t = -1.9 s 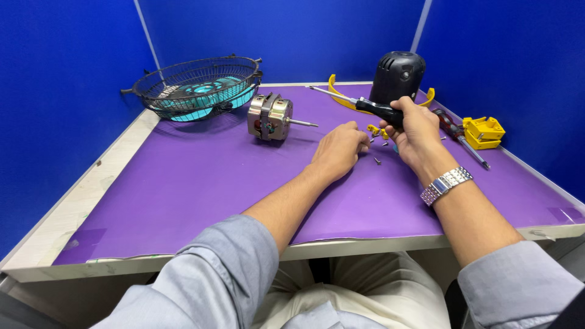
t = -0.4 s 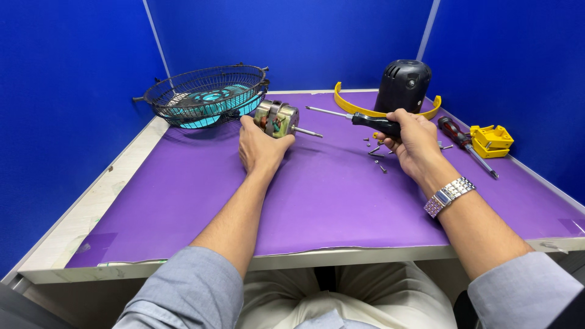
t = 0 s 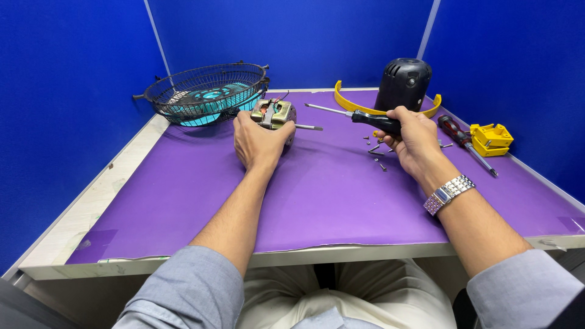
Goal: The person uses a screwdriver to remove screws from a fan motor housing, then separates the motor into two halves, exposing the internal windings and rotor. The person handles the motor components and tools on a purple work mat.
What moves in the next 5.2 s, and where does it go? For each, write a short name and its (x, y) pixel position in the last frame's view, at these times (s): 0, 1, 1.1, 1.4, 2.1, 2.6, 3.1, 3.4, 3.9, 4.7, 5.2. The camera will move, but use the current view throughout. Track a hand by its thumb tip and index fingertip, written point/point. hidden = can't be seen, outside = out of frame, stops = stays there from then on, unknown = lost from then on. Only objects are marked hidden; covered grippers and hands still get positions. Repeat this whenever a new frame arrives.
black-handled screwdriver: (360, 117) (343, 122) (342, 122) (338, 123) (337, 125) (337, 124) (337, 124) (336, 124) (336, 123) (337, 123) (339, 119)
left hand: (290, 125)/(254, 116) (293, 127)/(251, 111) (289, 127)/(252, 110) (262, 122)/(260, 111) (261, 117)/(263, 108) (260, 118)/(261, 114) stops
right hand: (392, 110)/(391, 116) (374, 112)/(377, 114) (373, 112)/(376, 114) (370, 113)/(371, 117) (368, 115)/(371, 116) (369, 113)/(372, 115) (369, 114)/(373, 114) (368, 114)/(372, 115) (368, 114)/(372, 114) (373, 114)/(376, 108) (375, 111)/(378, 104)

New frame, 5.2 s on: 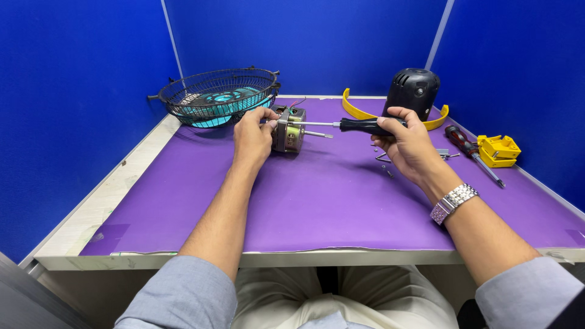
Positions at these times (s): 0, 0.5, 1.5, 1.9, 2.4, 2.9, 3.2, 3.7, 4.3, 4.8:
right hand: (383, 118)/(387, 111) (387, 120)/(389, 116) (380, 117)/(378, 120) (378, 115)/(372, 128) (380, 115)/(381, 117) (382, 123)/(385, 111) (382, 118)/(379, 116) (380, 123)/(382, 117) (381, 121)/(387, 111) (383, 126)/(393, 106)

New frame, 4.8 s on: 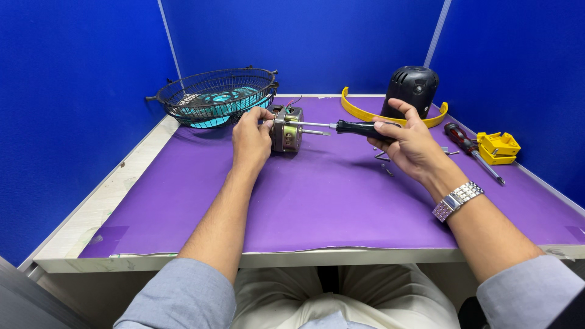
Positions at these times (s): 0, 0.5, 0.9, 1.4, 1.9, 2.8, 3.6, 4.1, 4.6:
right hand: (381, 125)/(391, 105) (382, 121)/(386, 108) (379, 120)/(382, 112) (378, 122)/(384, 112) (380, 120)/(382, 113) (374, 122)/(382, 117) (377, 113)/(376, 116) (378, 118)/(381, 121) (383, 123)/(392, 111)

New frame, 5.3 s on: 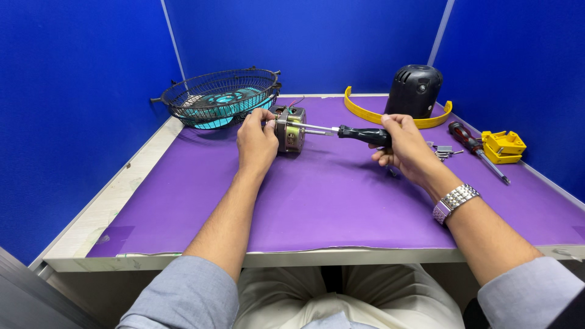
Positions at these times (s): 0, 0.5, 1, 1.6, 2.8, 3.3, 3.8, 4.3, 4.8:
right hand: (384, 119)/(384, 122) (387, 113)/(381, 120) (381, 118)/(380, 115) (381, 126)/(386, 112) (381, 120)/(380, 121) (383, 121)/(383, 115) (383, 124)/(388, 112) (382, 131)/(390, 110) (383, 130)/(399, 99)

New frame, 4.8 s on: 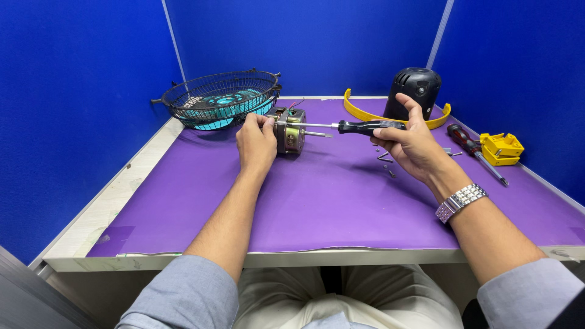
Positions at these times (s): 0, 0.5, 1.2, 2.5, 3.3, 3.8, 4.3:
right hand: (382, 132)/(398, 100) (382, 121)/(382, 121) (382, 130)/(393, 111) (373, 122)/(377, 129) (374, 127)/(374, 128) (373, 126)/(372, 130) (377, 122)/(378, 124)

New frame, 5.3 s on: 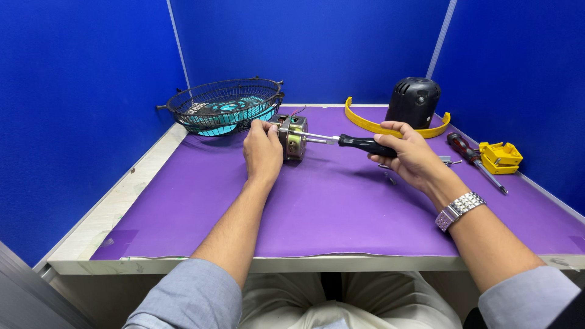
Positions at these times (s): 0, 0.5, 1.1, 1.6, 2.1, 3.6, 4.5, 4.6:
right hand: (381, 138)/(383, 128) (378, 146)/(384, 117) (382, 136)/(384, 135) (381, 137)/(379, 141) (381, 135)/(378, 141) (383, 133)/(385, 125) stops

